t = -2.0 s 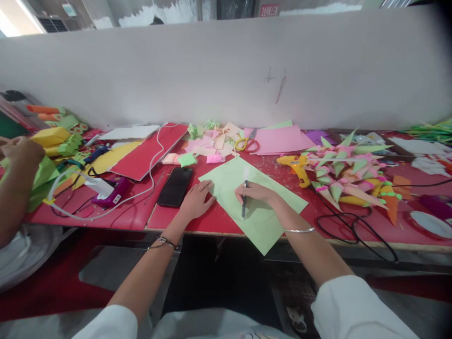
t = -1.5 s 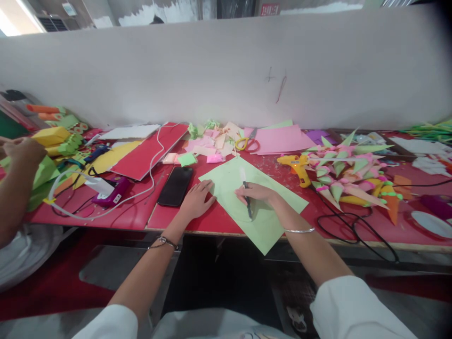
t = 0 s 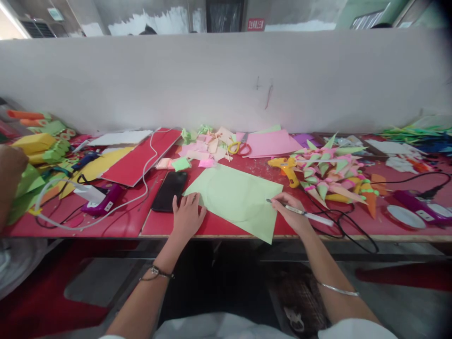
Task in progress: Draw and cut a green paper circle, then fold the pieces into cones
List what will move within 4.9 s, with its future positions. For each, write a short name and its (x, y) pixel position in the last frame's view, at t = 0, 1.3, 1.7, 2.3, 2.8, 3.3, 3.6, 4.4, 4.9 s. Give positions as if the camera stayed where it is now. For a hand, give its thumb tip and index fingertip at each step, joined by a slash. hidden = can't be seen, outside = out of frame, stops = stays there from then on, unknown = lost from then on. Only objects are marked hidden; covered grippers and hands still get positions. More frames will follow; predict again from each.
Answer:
light green paper sheet: (234, 199) hidden (236, 197) (237, 197) (241, 200) (249, 199) stops
black pen with white end: (298, 211) (293, 215) (291, 215) (286, 226) (297, 212) (243, 180) (242, 182) (240, 183) (237, 185)
right hand: (272, 201)/(274, 203) (269, 207)/(277, 217) (268, 208)/(276, 217) (270, 203)/(266, 197) (276, 193)/(267, 190) (229, 178)/(232, 183) (227, 180)/(231, 186) (225, 184)/(231, 190) (225, 185)/(229, 192)

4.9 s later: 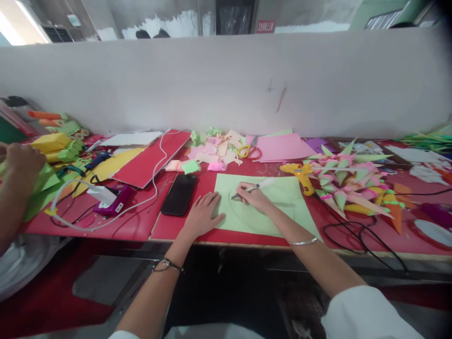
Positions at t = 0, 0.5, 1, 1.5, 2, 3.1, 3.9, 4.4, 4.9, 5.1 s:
light green paper sheet: (263, 205) (263, 206) (263, 205) (264, 206) (261, 206) (261, 222) stops
black pen with white end: (249, 190) (251, 190) (314, 202) (252, 209) (286, 214) (252, 202) (251, 198) (253, 195) (254, 193) (257, 191)
left hand: (223, 215)/(222, 196) (223, 214)/(221, 196) (221, 212)/(220, 196) (256, 224)/(247, 242) (234, 228)/(231, 210) (227, 234)/(222, 205) (227, 234)/(223, 205) unknown
right hand: (236, 190)/(240, 197) (236, 194)/(240, 204) (289, 192)/(279, 194) (250, 209)/(244, 198) (280, 205)/(278, 201) (235, 206)/(241, 209) (236, 200)/(242, 205) (238, 196)/(243, 201) (238, 192)/(244, 199) (241, 189)/(246, 196)

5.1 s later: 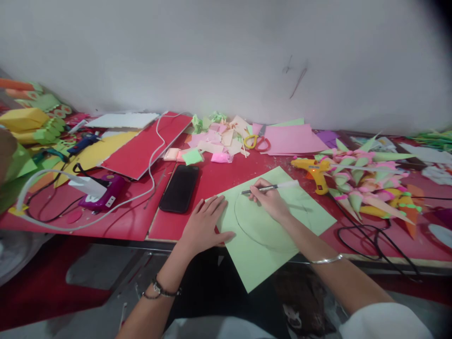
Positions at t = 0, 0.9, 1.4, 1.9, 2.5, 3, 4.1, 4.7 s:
light green paper sheet: (270, 224) (268, 222) (260, 227) (267, 232) (267, 232) stops
black pen with white end: (268, 188) (304, 184) (299, 227) (284, 218) (265, 205) (265, 199) (296, 223) (288, 234)
left hand: (234, 235)/(228, 202) (233, 234)/(227, 203) (233, 254)/(227, 227) (232, 239)/(230, 200) unknown
right hand: (250, 185)/(255, 193) (285, 175)/(284, 178) (285, 221)/(284, 210) unknown

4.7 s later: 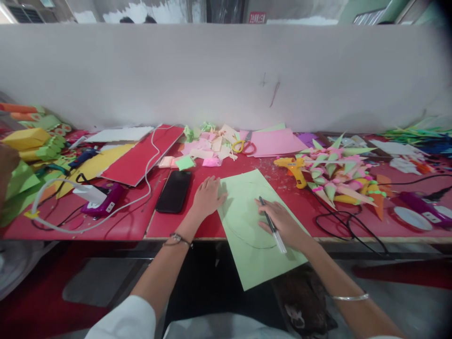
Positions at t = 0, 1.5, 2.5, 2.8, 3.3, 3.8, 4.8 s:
light green paper sheet: (257, 223) (227, 200) (228, 204) stops
black pen with white end: (272, 225) (250, 209) (253, 210) (290, 192) (291, 219) (267, 215) (197, 159)
scissors with red and yellow handles: (245, 146) (245, 146) (245, 146) (245, 146) (245, 146) (245, 146) (245, 137)
left hand: (226, 195)/(219, 181) (206, 219)/(202, 225) (258, 224)/(259, 252) (251, 229)/(254, 247) (254, 235)/(253, 233) (249, 236)/(249, 258) (191, 214)/(177, 200)
right hand: (260, 224)/(258, 217) (249, 203)/(242, 197) (250, 177)/(251, 192) (307, 172)/(275, 190) (283, 198)/(270, 230) (249, 199)/(253, 232) unknown

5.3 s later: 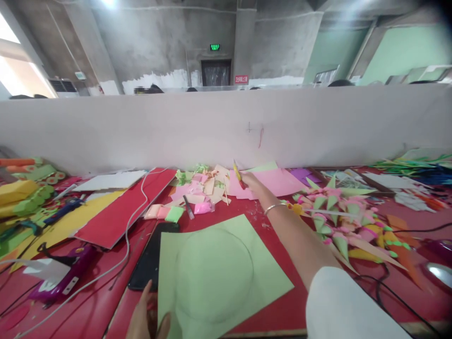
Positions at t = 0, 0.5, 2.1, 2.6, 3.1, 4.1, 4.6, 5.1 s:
light green paper sheet: (215, 275) (205, 276) (176, 206) (134, 200) (173, 206) (183, 208) (186, 215) (198, 227)
scissors with red and yellow handles: (239, 175) (294, 252) hidden outside (287, 337) outside outside outside
left hand: (169, 304)/(159, 283) (167, 321)/(165, 317) (137, 284)/(144, 268) (116, 303)/(127, 277) (139, 300)/(144, 280) (147, 297)/(154, 284) (151, 305)/(159, 290) (167, 323)/(174, 311)
right hand: (233, 174)/(234, 174) (275, 260)/(268, 245) unknown

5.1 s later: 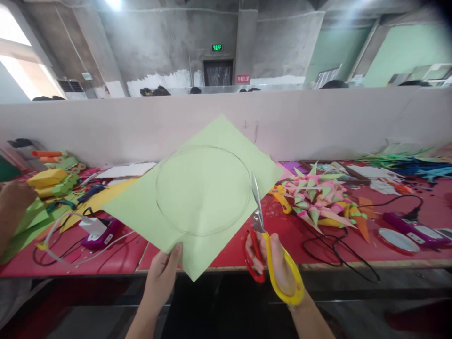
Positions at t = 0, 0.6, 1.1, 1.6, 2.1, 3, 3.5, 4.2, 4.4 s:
light green paper sheet: (202, 191) (201, 191) (202, 191) (204, 190) (200, 181) (195, 190) stops
scissors with red and yellow handles: (264, 239) (264, 240) (261, 232) (261, 232) (258, 234) (252, 236) (256, 236) (259, 234) (260, 235)
left hand: (183, 244)/(186, 245) (181, 244)/(187, 242) (175, 239)/(175, 250) (170, 235)/(175, 234) (147, 217)/(155, 216) (199, 217)/(195, 214) (202, 219)/(196, 218) (198, 219)/(191, 210) (197, 220)/(191, 212)
right hand: (271, 232)/(253, 252) (271, 229)/(252, 251) (266, 227)/(247, 244) (270, 225)/(249, 242) (266, 227)/(249, 249) (257, 235)/(237, 249) (264, 229)/(244, 247) (266, 231)/(247, 246) (266, 230)/(250, 247)

